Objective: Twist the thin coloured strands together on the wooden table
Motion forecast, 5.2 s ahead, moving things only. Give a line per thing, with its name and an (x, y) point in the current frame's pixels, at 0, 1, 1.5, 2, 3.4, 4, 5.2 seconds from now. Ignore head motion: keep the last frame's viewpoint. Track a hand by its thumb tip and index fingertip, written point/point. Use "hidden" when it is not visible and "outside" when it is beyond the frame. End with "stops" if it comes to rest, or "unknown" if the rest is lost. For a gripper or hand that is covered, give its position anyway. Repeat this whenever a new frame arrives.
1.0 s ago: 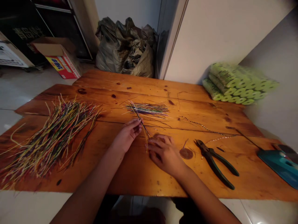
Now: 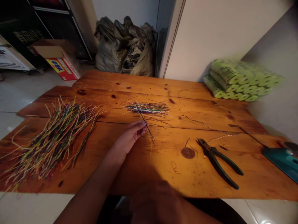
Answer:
small bunch of dark, white and yellow strands: (146, 123) (160, 129) (161, 133) (162, 138) (156, 134) (158, 136) (157, 136)
short thin brown tie wire: hidden (161, 130) (163, 131) (163, 138) (162, 133) (161, 137) (160, 137)
left hand: (146, 124)/(146, 123) (161, 134)/(150, 131) (163, 136)/(155, 132) (163, 141)/(163, 138) (159, 134)/(162, 135) (159, 137)/(159, 133) (157, 136)/(157, 136)
right hand: outside/(131, 219) (164, 128)/(163, 129) (165, 132)/(167, 126) (164, 139)/(165, 132) (161, 136)/(166, 129) (162, 138)/(165, 130) (163, 137)/(163, 134)

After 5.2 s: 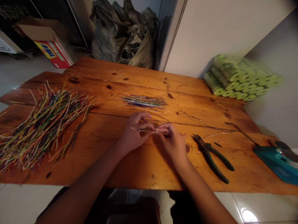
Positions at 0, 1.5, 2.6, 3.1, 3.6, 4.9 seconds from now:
right hand: (158, 132)/(159, 128) (157, 128)/(160, 122) (158, 130)/(164, 128) (158, 130)/(165, 127) (157, 130)/(160, 128) (157, 128)/(162, 128)

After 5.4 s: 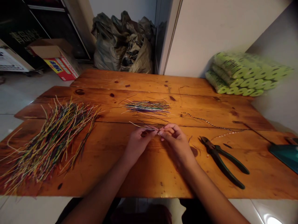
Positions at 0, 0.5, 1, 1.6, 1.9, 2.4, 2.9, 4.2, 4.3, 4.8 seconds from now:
small bunch of dark, white and yellow strands: (154, 129) (155, 131) (155, 131) (155, 131) (156, 131) (156, 133) (155, 133) (155, 132) (154, 131) (157, 134)
right hand: (161, 131)/(166, 129) (159, 136)/(162, 132) (161, 134)/(160, 134) (160, 134)/(159, 135) (160, 134)/(159, 135) (160, 137)/(159, 138) (160, 135)/(160, 130) (162, 134)/(158, 133) (163, 130)/(158, 133) (162, 136)/(161, 137)

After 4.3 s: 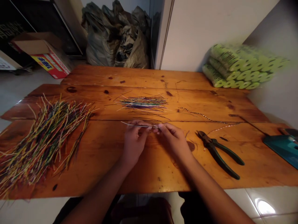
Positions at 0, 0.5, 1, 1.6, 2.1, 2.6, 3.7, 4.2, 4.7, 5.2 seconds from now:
small bunch of dark, white and yellow strands: (150, 127) (154, 131) (154, 133) (153, 130) (152, 132) (152, 129) (138, 126) hidden hidden hidden
left hand: (150, 127)/(152, 128) (154, 130)/(156, 131) (157, 133)/(158, 134) (154, 130)/(154, 130) (153, 131)/(154, 132) (152, 128)/(153, 130) (174, 204)/(170, 206) unknown
right hand: (160, 126)/(155, 129) (159, 132)/(158, 133) (158, 138)/(160, 136) (156, 134)/(157, 133) (157, 133)/(158, 131) (160, 131)/(158, 126) (137, 131)/(140, 131) (3, 149)/(18, 155) (134, 126)/(136, 126) (145, 108)/(147, 108)

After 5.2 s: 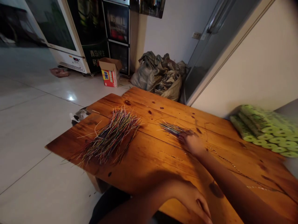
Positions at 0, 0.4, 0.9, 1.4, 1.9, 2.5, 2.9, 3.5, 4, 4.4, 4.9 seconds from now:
small bunch of purple and white strands: hidden hidden (186, 124) (189, 140) (188, 149) (184, 149) (184, 147) (184, 148) (182, 148) (173, 139) (193, 165)
left hand: outside (210, 219)/(208, 218) (197, 166)/(200, 168) (181, 142)/(182, 140) (183, 145)/(184, 144) (182, 144)/(184, 141) (184, 146)/(184, 143) (184, 145)/(183, 144) (181, 143)/(180, 143) (174, 136)/(173, 136) (193, 161)/(193, 162)
right hand: (181, 137)/(180, 137) (182, 135)/(183, 137) (190, 127)/(189, 129) (190, 142)/(188, 144) (189, 150)/(187, 152) (187, 150)/(184, 151) (186, 151)/(184, 152) (188, 150)/(186, 152) (187, 150)/(182, 152) (195, 150)/(191, 149) (199, 146)/(194, 140)

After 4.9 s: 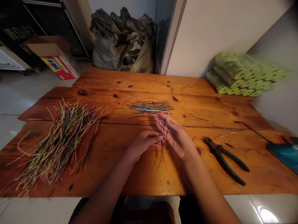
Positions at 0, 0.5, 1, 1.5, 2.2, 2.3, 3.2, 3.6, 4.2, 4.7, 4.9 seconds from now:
small bunch of purple and white strands: (163, 142) (165, 142) (153, 126) (151, 126) (149, 126) (149, 123) (148, 125) (149, 125) (151, 125) (163, 133) (167, 137)
left hand: (164, 137)/(164, 138) (165, 138)/(165, 139) (154, 126)/(155, 128) (147, 121)/(147, 121) (142, 118)/(142, 118) (144, 120)/(145, 120) (147, 122)/(147, 122) (149, 122)/(149, 121) (150, 122)/(150, 121) (164, 129)/(154, 120) (170, 135)/(158, 128)
right hand: (166, 118)/(161, 114) (168, 118)/(165, 110) (156, 130)/(152, 133) (154, 129)/(150, 133) (153, 131)/(150, 134) (153, 131)/(150, 134) (211, 136)/(204, 134) (189, 153)/(184, 148) (151, 203)/(146, 199) (186, 134)/(185, 134) (176, 131)/(176, 132)

